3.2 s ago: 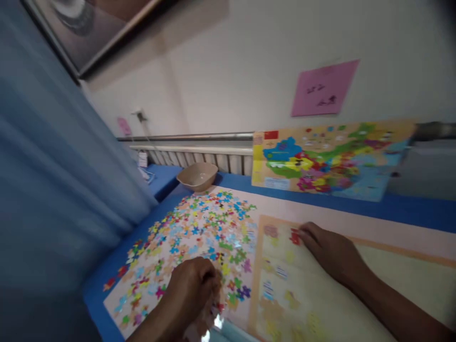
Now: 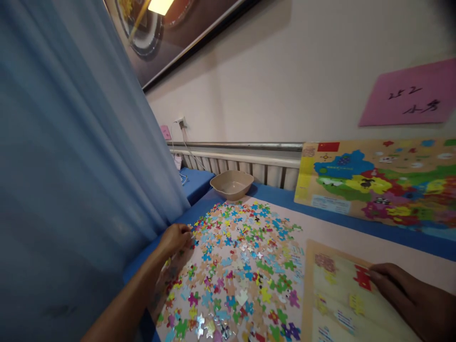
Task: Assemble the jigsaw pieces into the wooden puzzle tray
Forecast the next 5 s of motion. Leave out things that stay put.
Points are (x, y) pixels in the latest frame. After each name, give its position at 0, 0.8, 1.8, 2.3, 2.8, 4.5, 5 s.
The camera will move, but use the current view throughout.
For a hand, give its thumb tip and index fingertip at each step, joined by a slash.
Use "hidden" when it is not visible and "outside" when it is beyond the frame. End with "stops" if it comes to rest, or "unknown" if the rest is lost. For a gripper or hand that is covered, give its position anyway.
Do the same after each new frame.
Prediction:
red jigsaw piece: hidden hidden outside (164, 261) (168, 260) hidden hidden
small colourful jigsaw piece: hidden hidden hidden hidden hidden outside (171, 247)
left hand: (193, 233)/(190, 237) (232, 256)/(225, 258) (243, 341)/outside (160, 262)/(162, 268) (167, 263)/(163, 269) outside (166, 250)/(171, 253)

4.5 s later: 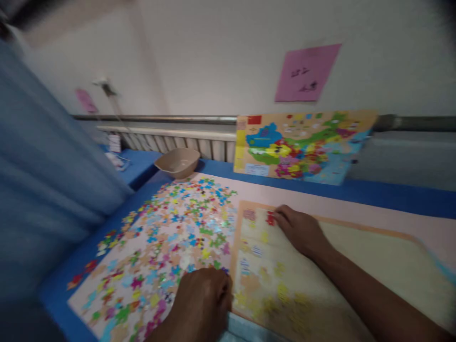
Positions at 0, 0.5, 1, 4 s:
small colourful jigsaw piece: (228, 276) (114, 239) (119, 239) hidden
left hand: (223, 296)/(227, 303) (106, 244)/(115, 245) (111, 246)/(113, 246) (149, 328)/(157, 336)

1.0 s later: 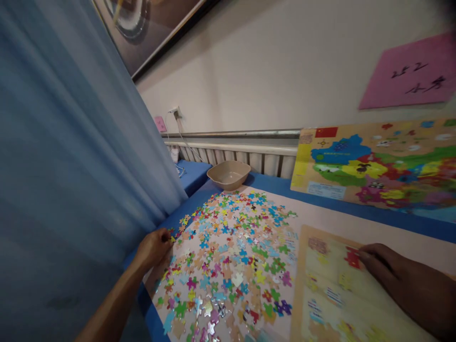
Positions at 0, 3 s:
left hand: (166, 242)/(167, 243) (200, 338)/outside

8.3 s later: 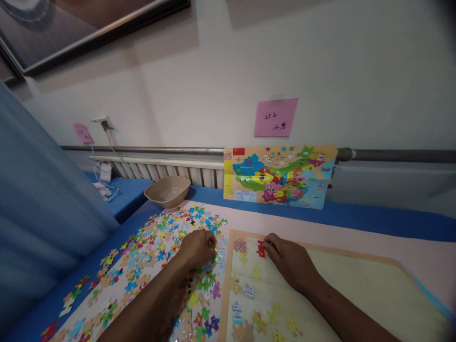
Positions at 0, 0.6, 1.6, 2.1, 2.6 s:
left hand: (208, 252)/(214, 247) (209, 252)/(217, 250) (213, 252)/(213, 249) (209, 247)/(215, 246) (258, 282)/(268, 286)

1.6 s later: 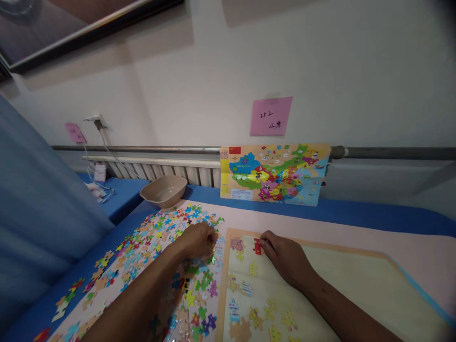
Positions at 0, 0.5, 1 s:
left hand: (210, 251)/(210, 248) (206, 246)/(212, 245) (255, 279)/(264, 283)

